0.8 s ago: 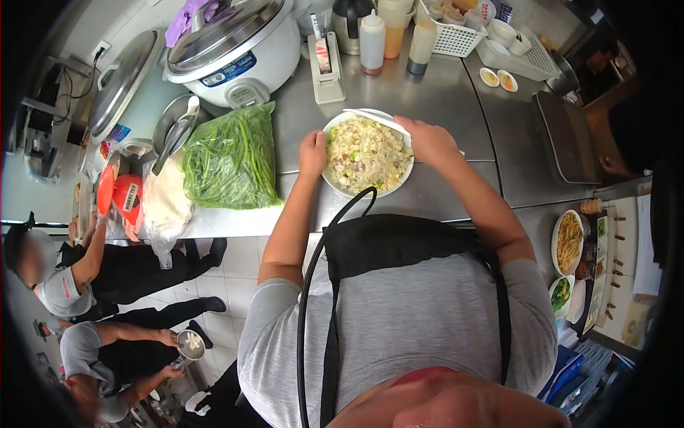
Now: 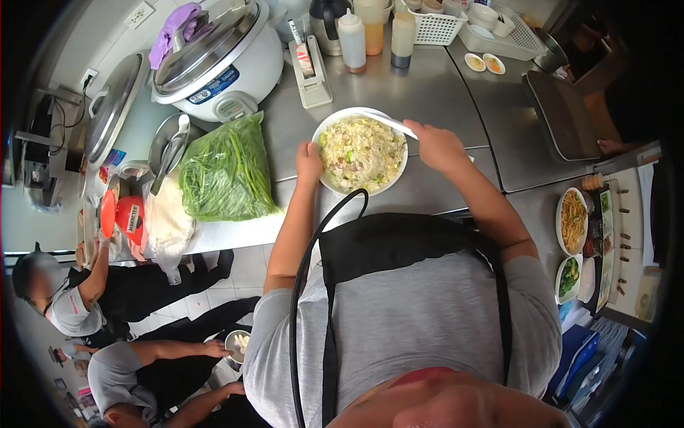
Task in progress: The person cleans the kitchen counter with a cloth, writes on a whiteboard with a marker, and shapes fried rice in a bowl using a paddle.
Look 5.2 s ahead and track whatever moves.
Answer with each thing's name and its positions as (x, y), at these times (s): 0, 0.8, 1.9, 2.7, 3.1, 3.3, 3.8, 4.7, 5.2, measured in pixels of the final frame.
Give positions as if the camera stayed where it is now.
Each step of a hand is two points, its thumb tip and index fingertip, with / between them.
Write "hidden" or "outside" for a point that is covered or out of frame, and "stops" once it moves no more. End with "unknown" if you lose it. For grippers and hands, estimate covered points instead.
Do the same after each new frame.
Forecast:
white bowl of fried rice: (360, 152) (368, 148) (373, 147) (373, 147) (374, 148) (374, 147) (380, 145) (385, 139) (381, 137)
white rice paddle: (406, 131) (403, 139) (404, 112) (403, 115) (404, 119) (406, 114) (413, 134) (430, 129) (429, 123)
left hand: (312, 143)/(317, 145) (331, 165)/(334, 164) (333, 151)/(341, 157) (332, 149)/(340, 155) (332, 151)/(340, 156) (332, 151)/(340, 156) (351, 163)/(361, 170) (355, 166)/(367, 173) (343, 151)/(351, 160)
right hand: (427, 140)/(410, 122) (425, 157)/(417, 139) (422, 123)/(406, 107) (422, 124)/(406, 109) (422, 127)/(406, 113) (422, 122)/(408, 109) (432, 147)/(425, 133) (448, 156)/(443, 134) (446, 146)/(441, 127)

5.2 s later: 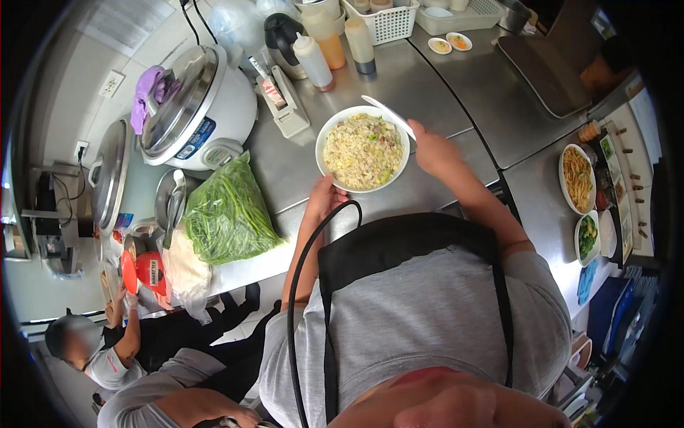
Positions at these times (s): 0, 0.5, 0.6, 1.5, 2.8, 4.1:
white rice paddle: (402, 123) (401, 133) (401, 134) (214, 132) hidden hidden
blue cloth: (586, 281) (586, 281) (586, 281) (586, 281) (586, 281) (601, 271)
left hand: (328, 171)/(339, 178) (330, 172)/(341, 178) (334, 174)/(344, 179) (263, 186)/(261, 176) (247, 159)/(230, 154) (355, 135)/(336, 121)
right hand: (424, 142)/(415, 124) (418, 146)/(412, 134) (419, 148)/(413, 134) (286, 169)/(275, 118) (593, 265)/(599, 261) (594, 266)/(591, 270)

